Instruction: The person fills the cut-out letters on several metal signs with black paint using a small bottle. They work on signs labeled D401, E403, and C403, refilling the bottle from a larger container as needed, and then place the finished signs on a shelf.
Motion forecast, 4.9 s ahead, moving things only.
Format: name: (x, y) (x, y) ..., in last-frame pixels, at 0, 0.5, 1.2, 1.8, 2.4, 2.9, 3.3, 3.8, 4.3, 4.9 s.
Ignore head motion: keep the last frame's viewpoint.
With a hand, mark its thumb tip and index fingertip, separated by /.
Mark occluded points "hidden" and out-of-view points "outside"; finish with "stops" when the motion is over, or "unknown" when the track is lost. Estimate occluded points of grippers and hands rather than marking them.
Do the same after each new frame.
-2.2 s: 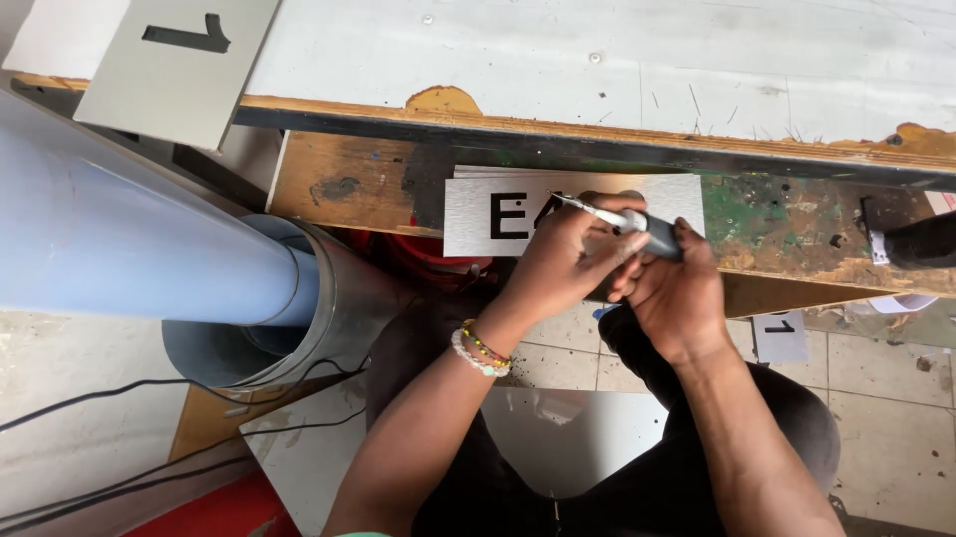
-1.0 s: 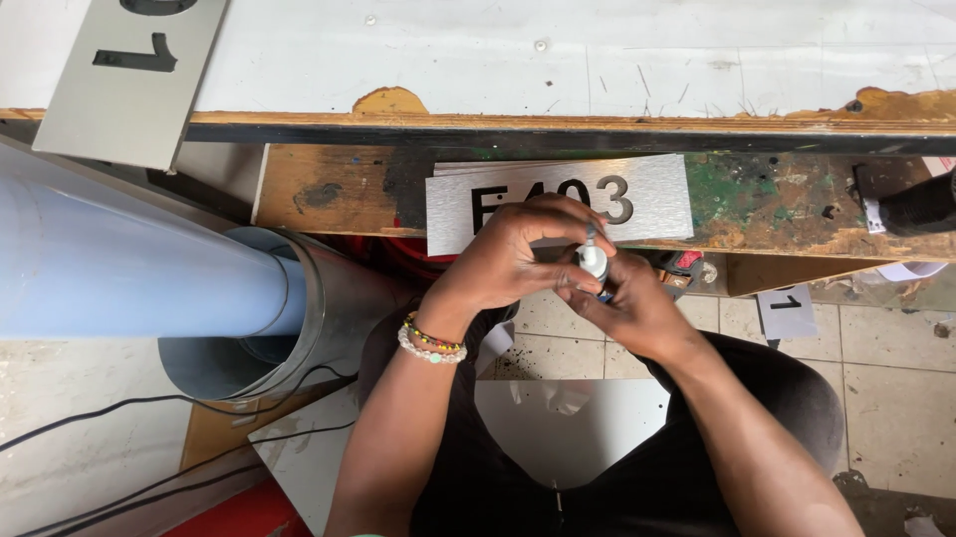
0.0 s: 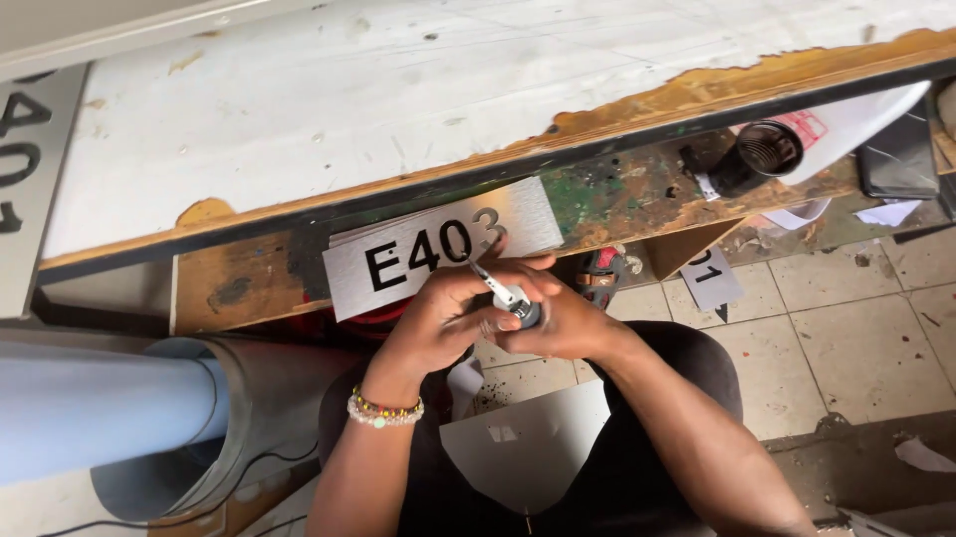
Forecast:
small black paint bottle: (524, 312) (535, 266) (512, 272) (510, 280) (511, 272) (513, 267) (493, 270) (502, 280) (500, 273) (526, 301)
white needle nozzle cap: (505, 294) (529, 253) (494, 263) (470, 266) (472, 258) (349, 238) (295, 254) (291, 263) stops
left hand: (530, 321)/(550, 286) (538, 283)/(548, 234) (532, 291)/(499, 248) (509, 279)/(475, 260) (496, 281)/(476, 266) (395, 240)/(379, 259) (307, 267)/(288, 255) (304, 280)/(292, 287) (506, 294)/(496, 243) (542, 316)/(538, 281)
right hand: (500, 334)/(485, 307) (506, 275)/(516, 269) (499, 281)/(506, 290) (493, 277)/(505, 283) (494, 271)/(500, 279) (481, 282)/(495, 279) (466, 286)/(481, 282) (467, 287)/(482, 274) (504, 291)/(515, 268) (800, 157)/(865, 105)

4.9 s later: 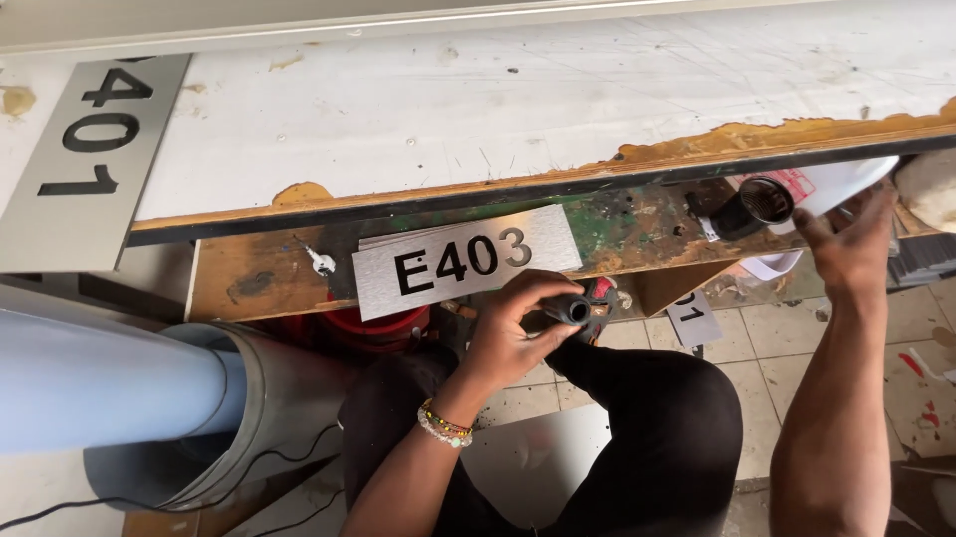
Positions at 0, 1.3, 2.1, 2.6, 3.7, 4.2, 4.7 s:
small black paint bottle: (565, 309) (530, 327) (529, 325) (533, 323) stops
white plastic jug with red label: (829, 185) (689, 334) (608, 337) (600, 333) (614, 326) (600, 323) (585, 322)
left hand: (577, 325)/(579, 291) (548, 345)/(540, 304) (543, 344)/(533, 302) (546, 343)/(534, 300) (543, 338)/(532, 298) stops
right hand: (796, 209)/(852, 171) (698, 392)/(756, 329) (663, 370)/(682, 308) (668, 358)/(679, 305) (698, 348)/(691, 301) (692, 337)/(675, 303) (682, 348)/(662, 303)

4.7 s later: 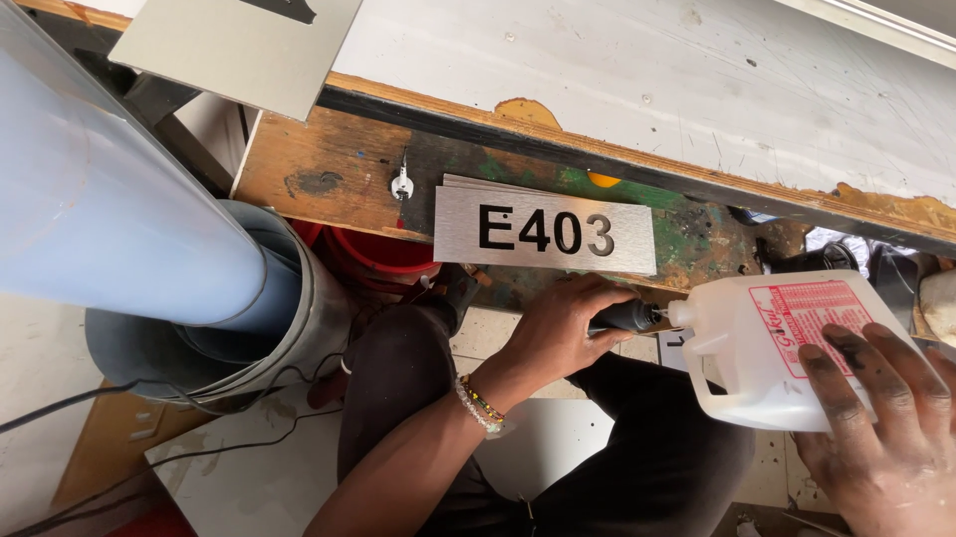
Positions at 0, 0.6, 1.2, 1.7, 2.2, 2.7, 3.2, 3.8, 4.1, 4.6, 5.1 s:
small black paint bottle: (624, 316) (624, 315) (625, 316) (629, 316) (628, 316) (637, 318) (659, 361) (649, 348) (646, 336) (651, 340) (633, 336)
white plastic jug with red label: (792, 351) (799, 351) (799, 352) (788, 353) (786, 354) (760, 360) (800, 287) (890, 313) outside (918, 294) (906, 286)
left hand: (627, 334)/(631, 297) (627, 334)/(633, 296) (626, 335)/(633, 295) (630, 335)/(634, 296) (631, 336)/(635, 295) (644, 343)/(651, 298) (660, 385)/(684, 351) (663, 377)/(679, 336) (657, 364)/(670, 319) (657, 362)/(668, 321) (646, 361)/(653, 316)
right hand: (811, 392)/(814, 347) (841, 386)/(816, 353) (841, 381)/(814, 350) (823, 392)/(815, 350) (813, 387)/(813, 351) (744, 407)/(826, 355) (753, 304)/(849, 290) (826, 318)/(902, 338) (921, 388)/outside (869, 279)/(952, 308) (872, 354)/(889, 356)

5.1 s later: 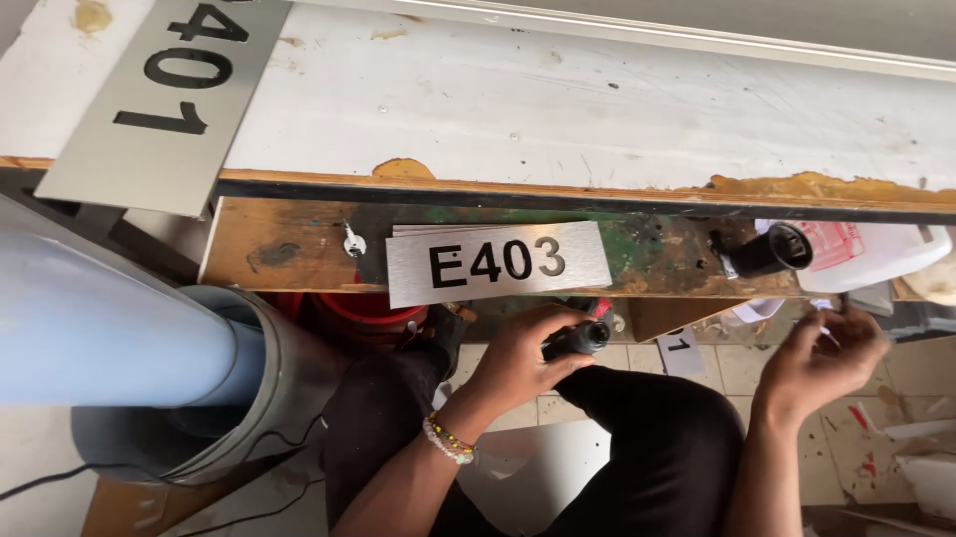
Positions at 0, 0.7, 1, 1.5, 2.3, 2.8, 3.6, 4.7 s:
small black paint bottle: (577, 340) (542, 326) (567, 316) (549, 307) (583, 320) (580, 324) (586, 332) (575, 347)
white needle nozzle cap: (353, 242) (353, 242) (356, 231) (601, 314) (616, 314) (612, 316) (619, 320) (610, 334)
left hand: (593, 363)/(591, 318) (557, 328)/(540, 288) (548, 323)/(537, 283) (565, 322)/(558, 286) (590, 335)/(593, 300) (596, 337)/(599, 301) (606, 344)/(589, 318) (581, 341)/(581, 346)
right hand: (824, 320)/(839, 318) (436, 281)/(427, 239) (351, 252)/(367, 242) (616, 294)/(622, 319) (606, 333)/(631, 338) (599, 335)/(612, 325) (585, 325)/(625, 330) (581, 326)/(630, 366)

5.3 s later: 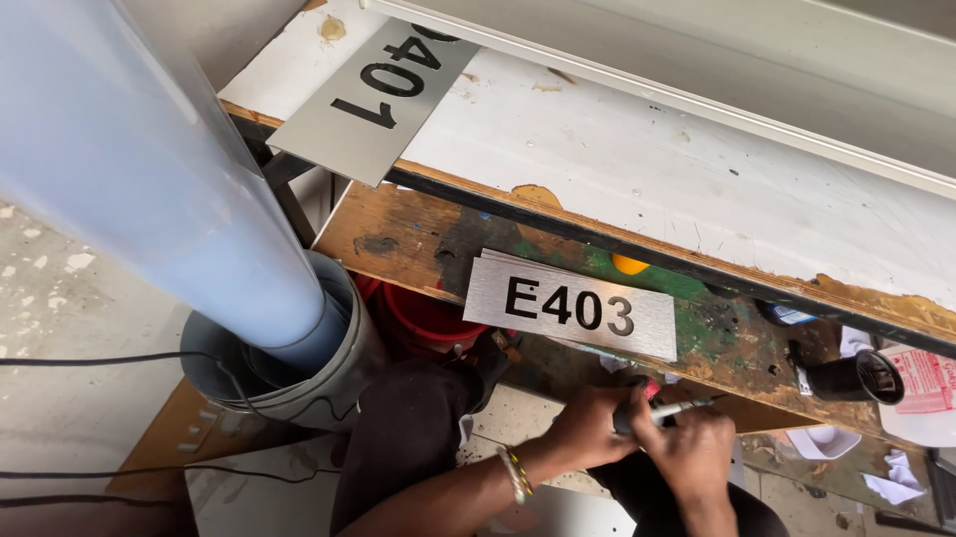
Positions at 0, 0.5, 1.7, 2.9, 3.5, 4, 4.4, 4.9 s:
small black paint bottle: (626, 419) (627, 425) (654, 382) (679, 360) (708, 336) (703, 328) (698, 328) (707, 329)
white needle nozzle cap: (663, 410) (663, 422) (702, 382) (668, 328) (672, 332) (660, 328) (652, 327) (660, 329)
left hand: (648, 433)/(649, 415) (642, 443)/(629, 437) (626, 423)/(616, 369) (638, 439)/(629, 403) (634, 440)/(632, 401) (634, 442)/(628, 410) stops
right hand: (635, 399)/(667, 438) (633, 409)/(679, 455) (665, 390)/(684, 380) (679, 380)/(683, 351) (715, 321)/(719, 343) (704, 316)/(713, 344) (698, 318)/(703, 341) (706, 318)/(706, 332)

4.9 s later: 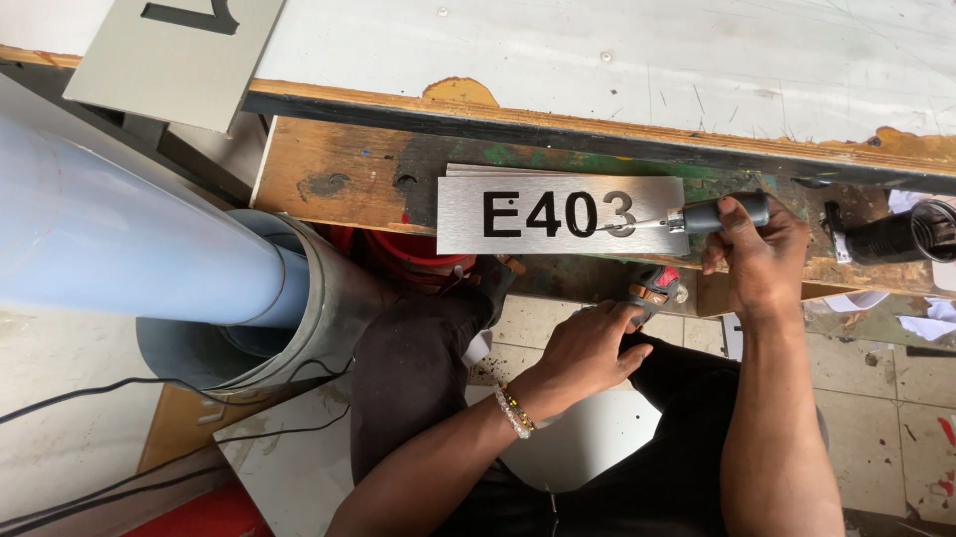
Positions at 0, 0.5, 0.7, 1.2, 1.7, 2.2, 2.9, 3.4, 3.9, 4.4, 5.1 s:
small black paint bottle: (724, 213) (730, 207) (729, 209) (708, 215) (734, 214) (749, 197) (767, 203) (762, 212) (759, 211) (772, 223) (747, 221)
white needle nozzle cap: (668, 222) (673, 211) (671, 215) (651, 223) (674, 220) (692, 199) (706, 202) (700, 212) (697, 212) (708, 226) (684, 227)
right hand: (723, 200)/(723, 217) (729, 190)/(733, 219) (727, 192)/(731, 216) (703, 202)/(705, 221) (733, 204)/(727, 217) (748, 180)/(757, 219) (766, 187)/(792, 231) (760, 194)/(767, 225) (755, 194)/(762, 224) (771, 206)/(779, 238) (740, 206)/(748, 232)

